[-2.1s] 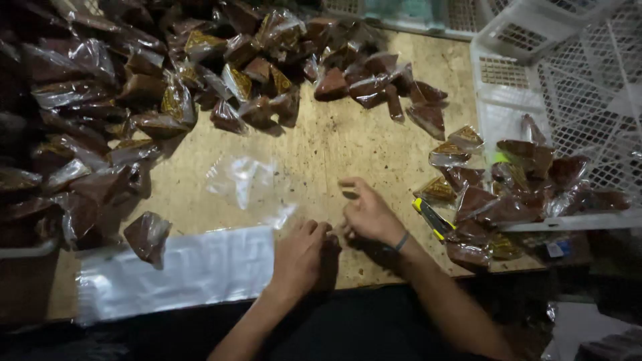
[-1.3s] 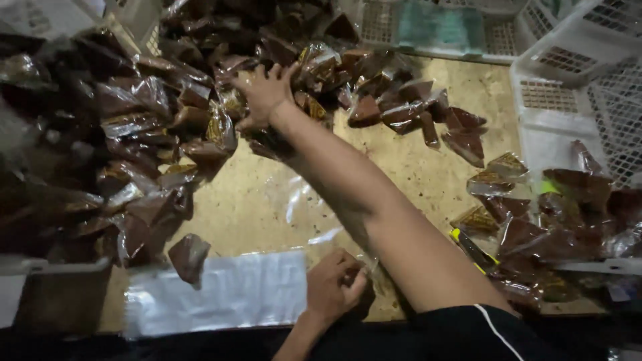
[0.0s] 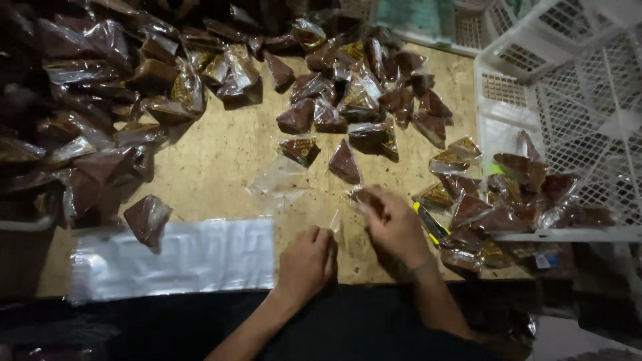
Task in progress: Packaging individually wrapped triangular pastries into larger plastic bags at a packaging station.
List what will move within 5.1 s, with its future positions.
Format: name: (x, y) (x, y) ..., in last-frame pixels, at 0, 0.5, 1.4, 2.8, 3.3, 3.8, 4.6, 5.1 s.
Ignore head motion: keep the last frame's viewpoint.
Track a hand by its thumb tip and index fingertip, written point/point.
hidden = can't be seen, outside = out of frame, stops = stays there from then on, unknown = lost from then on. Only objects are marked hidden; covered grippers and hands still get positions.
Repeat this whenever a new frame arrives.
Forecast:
clear plastic bag: (296, 201) (295, 201) (278, 200) (264, 175) (289, 192) (300, 181) (298, 181) (296, 175)
wrapped triangular pastry: (363, 198) (362, 195) (363, 196) (336, 221) (295, 197) hidden hidden hidden
wrapped triangular pastry: (344, 163) (363, 154) (356, 206) (339, 234) (312, 204) hidden hidden hidden
wrapped triangular pastry: (299, 150) (299, 150) (299, 150) (299, 150) (299, 150) (337, 153) hidden hidden
wrapped triangular pastry: (328, 115) (328, 115) (328, 115) (328, 115) (328, 115) (328, 115) (343, 132) (290, 194)
left hand: (334, 245)/(327, 243) (321, 264)/(316, 257) (329, 263)/(336, 243) (327, 235)/(336, 207) (320, 241)/(308, 220) (296, 226)/(296, 213) (316, 216)/(311, 193) (300, 209)/(299, 199)
right hand: (360, 211)/(364, 187) (360, 159)/(363, 142) (359, 216)/(366, 192) (335, 235)/(329, 219) (315, 227)/(310, 194) (345, 168)/(341, 153) (351, 132)/(355, 127) (334, 109)/(348, 96)

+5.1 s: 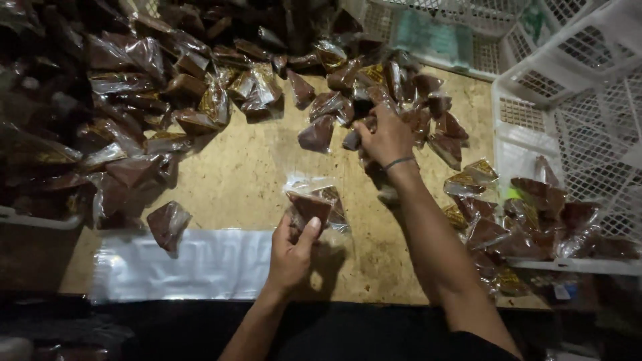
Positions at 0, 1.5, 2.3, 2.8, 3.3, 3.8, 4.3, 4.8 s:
clear plastic bag: (315, 189) (313, 201) (316, 202) (319, 197) (331, 203) (323, 184) stops
wrapped triangular pastry: (309, 207) (350, 269) (326, 244) hidden hidden hidden hidden hidden
wrapped triangular pastry: hidden (392, 196) (392, 196) (392, 196) (392, 196) (394, 184) (346, 209) (363, 221)
wrapped triangular pastry: hidden (381, 162) (381, 162) (381, 162) (381, 162) (381, 162) (380, 165) (372, 215)
left hand: (317, 222)/(316, 212) (329, 241)/(330, 228) (328, 254)/(317, 242) (352, 237)/(353, 215) (336, 194)/(321, 171) (373, 240)/(365, 197) (353, 230)/(346, 203) (366, 246)/(368, 226)
right hand: (354, 127)/(369, 115) (357, 286)/(360, 258) (338, 248)/(334, 239) (345, 235)/(351, 203) (346, 224)/(342, 193) (384, 199)/(395, 175) (371, 169)/(387, 157) (372, 222)/(362, 203)

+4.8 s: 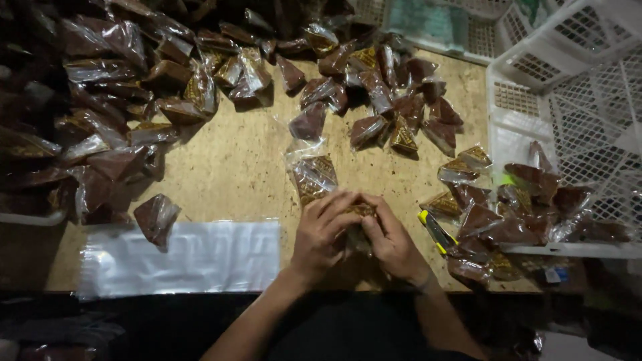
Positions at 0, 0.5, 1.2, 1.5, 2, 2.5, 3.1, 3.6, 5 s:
clear plastic bag: (314, 178) (311, 175) (312, 179) (315, 178) (314, 178) (312, 188) (323, 178) (328, 169) (328, 169)
wrapped triangular pastry: (356, 213) (370, 207) (359, 246) (365, 271) (359, 272) hidden hidden hidden hidden
wrapped triangular pastry: (365, 207) (375, 196) (356, 231) (358, 253) (358, 253) hidden hidden hidden hidden
wrapped triangular pastry: (368, 131) (368, 131) (368, 131) (368, 131) (368, 131) (368, 131) (368, 131) (368, 131) (328, 204)
left hand: (359, 237)/(362, 217) (335, 225)/(334, 205) (340, 237)/(343, 207) (337, 243)/(349, 228) (330, 248)/(347, 218) (352, 255)/(366, 225) (346, 243)/(343, 218) (261, 213)/(232, 193) (324, 212)/(323, 210)
right hand: (366, 213)/(355, 194) (372, 220)/(384, 189) (370, 259)/(380, 231) (366, 261)/(346, 230) (367, 267)/(349, 230) (356, 237)/(365, 225) (349, 207)/(353, 217) (376, 171)/(381, 148) (374, 213)/(382, 207)

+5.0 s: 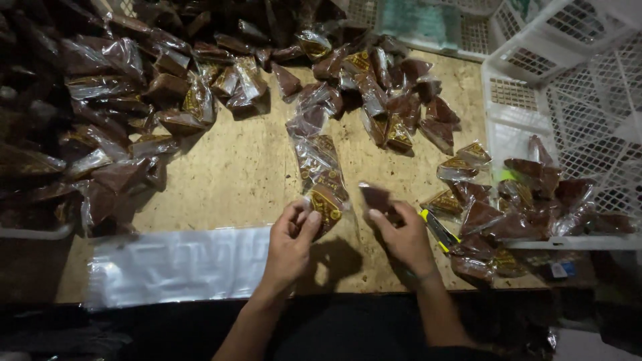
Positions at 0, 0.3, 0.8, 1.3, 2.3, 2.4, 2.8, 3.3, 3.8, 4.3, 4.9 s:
clear plastic bag: (317, 165) (317, 165) (322, 171) (318, 172) (317, 177) (316, 178) (313, 177) (316, 183) (319, 169) (319, 168) (314, 160)
wrapped triangular pastry: (325, 206) (342, 216) (364, 220) (347, 243) (337, 229) hidden hidden hidden hidden hidden hidden
wrapped triangular pastry: (375, 197) (366, 216) (377, 220) (359, 230) (343, 234) hidden hidden hidden hidden hidden hidden
left hand: (320, 213)/(319, 211) (339, 226)/(349, 217) (342, 244)/(344, 236) (348, 244)/(339, 211) (320, 239)/(307, 207) (324, 238)/(311, 203) (343, 236)/(344, 213) (316, 230)/(309, 223) (341, 250)/(339, 239) (329, 227)/(328, 209) (340, 202)/(302, 159)
right hand: (371, 213)/(380, 206) (367, 238)/(373, 210) (371, 239)/(378, 203) (361, 263)/(369, 224) (336, 237)/(333, 220) (329, 225)/(326, 219) (345, 224)/(346, 208) (327, 223)/(345, 190) (331, 203)/(329, 172) (365, 184)/(354, 151) (352, 177)/(329, 151)

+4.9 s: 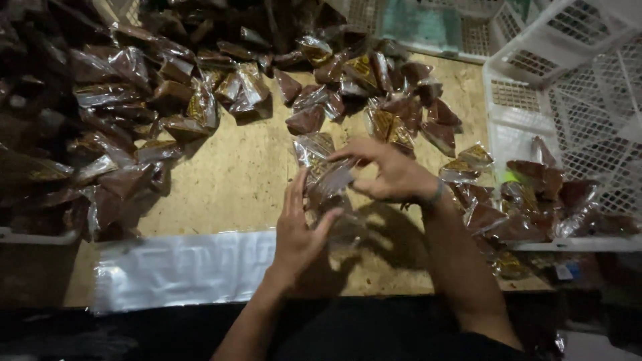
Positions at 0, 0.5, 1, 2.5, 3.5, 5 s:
clear plastic bag: (315, 160) (315, 160) (315, 160) (316, 181) (319, 183) (359, 249)
wrapped triangular pastry: (333, 180) (317, 201) (316, 204) (334, 223) hidden hidden
wrapped triangular pastry: hidden (357, 103) (343, 156) hidden hidden hidden
left hand: (342, 209)/(304, 166) (305, 210)/(306, 193) (312, 213)/(312, 201) (352, 251)/(362, 227) (356, 249)/(359, 234) (350, 217)/(355, 219)
right hand: (354, 184)/(331, 158) (342, 114)/(349, 110) (342, 171)/(354, 148) (345, 240)/(370, 211) (353, 223)/(348, 200) (405, 249)/(415, 247)

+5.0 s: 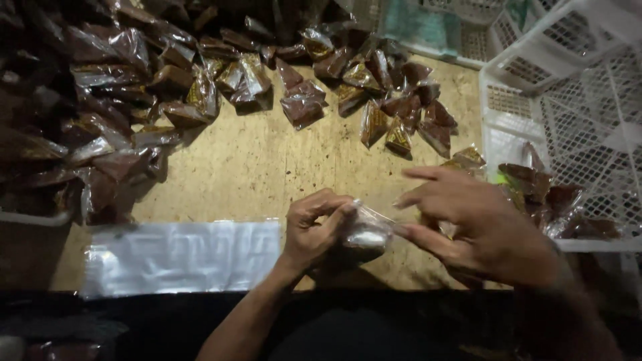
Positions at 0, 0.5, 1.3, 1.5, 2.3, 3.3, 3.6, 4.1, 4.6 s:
clear plastic bag: (363, 233) (358, 235) (367, 236) (359, 227) (357, 236) (356, 234) (353, 237) (347, 242) (360, 243)
yellow and black stapler: hidden hidden hidden hidden hidden hidden hidden (423, 216) (413, 206)
left hand: (352, 205)/(356, 208) (345, 202)/(351, 205) (357, 232)/(353, 226) (349, 223)/(346, 220) (367, 239)/(366, 220) (361, 226)/(352, 209) (358, 221)/(351, 209) (345, 217)/(340, 221) (359, 223)/(352, 231)
right hand: (405, 236)/(415, 235) (395, 225)/(395, 183) (398, 216)/(385, 197) (389, 218)/(390, 201) (387, 211)/(421, 190) (372, 221)/(371, 218) (361, 247)/(365, 221) (398, 219)/(411, 203) (419, 204)/(411, 194)

